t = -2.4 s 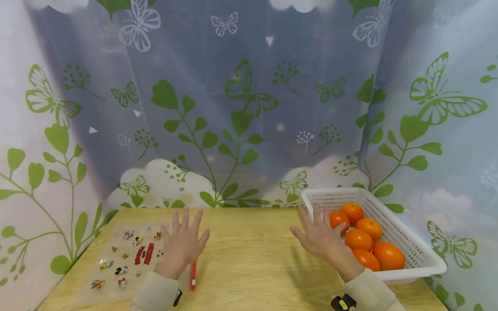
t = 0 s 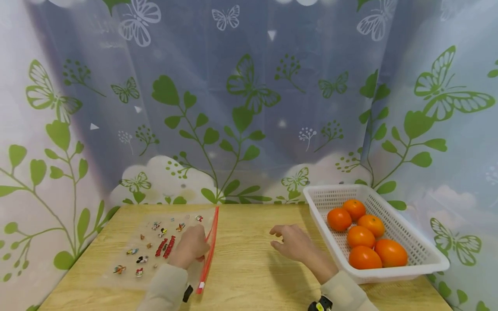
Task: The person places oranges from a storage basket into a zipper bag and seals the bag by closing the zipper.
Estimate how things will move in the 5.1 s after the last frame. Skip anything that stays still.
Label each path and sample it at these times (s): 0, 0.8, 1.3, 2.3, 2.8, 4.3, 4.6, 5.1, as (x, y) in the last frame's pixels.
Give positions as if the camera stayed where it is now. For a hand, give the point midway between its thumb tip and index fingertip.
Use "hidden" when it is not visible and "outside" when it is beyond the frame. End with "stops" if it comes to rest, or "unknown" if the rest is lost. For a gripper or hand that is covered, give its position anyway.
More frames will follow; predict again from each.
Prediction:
clear cartoon-print zipper bag with red zipper: (161, 250) (189, 252) (200, 253) (209, 255) (212, 256) (217, 257) stops
left hand: (208, 242) (232, 243) (241, 246) (243, 244) (241, 242) (239, 232) stops
right hand: (269, 236) (254, 237) (252, 237) (254, 244) (258, 245) (264, 242) (265, 242) (261, 230)

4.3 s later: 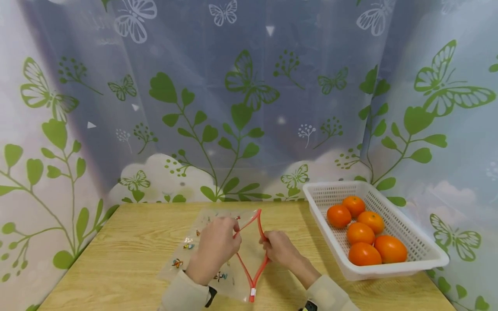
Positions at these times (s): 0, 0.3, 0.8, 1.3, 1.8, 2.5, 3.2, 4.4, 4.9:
right hand: (263, 240) (265, 240) (261, 228) (263, 232) (266, 235) (264, 237) (264, 238) (265, 237) (268, 227)

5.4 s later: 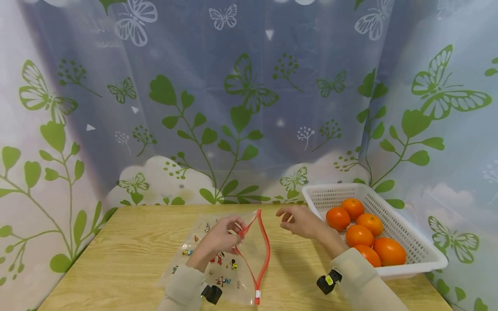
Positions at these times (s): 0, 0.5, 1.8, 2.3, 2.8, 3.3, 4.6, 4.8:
orange: (360, 237) (360, 237) (360, 237) (360, 237) (359, 236) (358, 236) (347, 218) (344, 216)
right hand: (276, 218) (295, 209) unknown

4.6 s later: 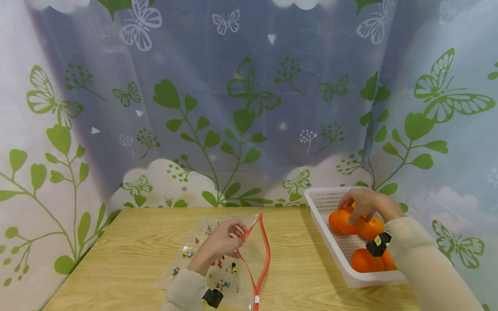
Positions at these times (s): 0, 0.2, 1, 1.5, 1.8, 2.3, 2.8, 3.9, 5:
clear cartoon-print zipper bag with red zipper: (218, 262) (218, 262) (218, 262) (218, 262) (219, 262) (219, 261) (220, 260) (225, 255) (228, 253)
orange: (350, 221) (346, 219) (328, 213) (314, 217) (307, 220) (295, 228) (283, 234) (271, 234) (267, 239)
left hand: (246, 234) (246, 234) (246, 233) (247, 233) (247, 233) (248, 232) (247, 230) (247, 222) (246, 220)
right hand: (340, 214) (337, 212) (319, 210) (308, 212) (302, 215) (291, 222) (281, 227) (268, 226) (265, 231)

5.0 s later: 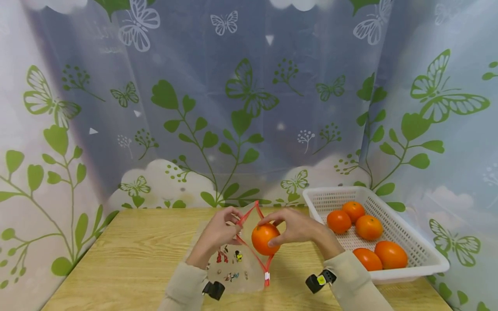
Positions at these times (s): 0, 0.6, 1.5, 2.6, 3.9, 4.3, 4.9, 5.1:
orange: (265, 238) (264, 243) (224, 251) stops
right hand: (264, 231) (265, 231) (280, 219) (308, 220) (341, 236) (345, 243) (346, 248) (346, 249)

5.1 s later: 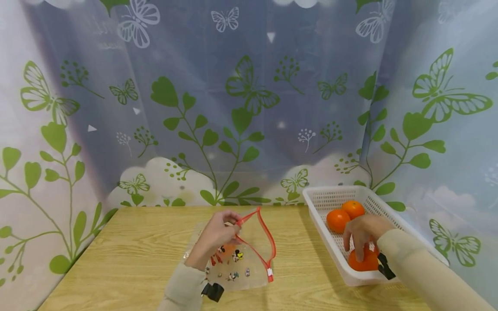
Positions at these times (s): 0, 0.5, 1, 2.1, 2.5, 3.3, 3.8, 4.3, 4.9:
orange: (363, 259) (363, 259) (361, 259) (356, 245) (354, 239) (344, 225) (332, 225) (320, 226) (314, 228)
right hand: (346, 248) (348, 250) (346, 249) (342, 234) (343, 229) (336, 220) (324, 219) (313, 221) (306, 222)

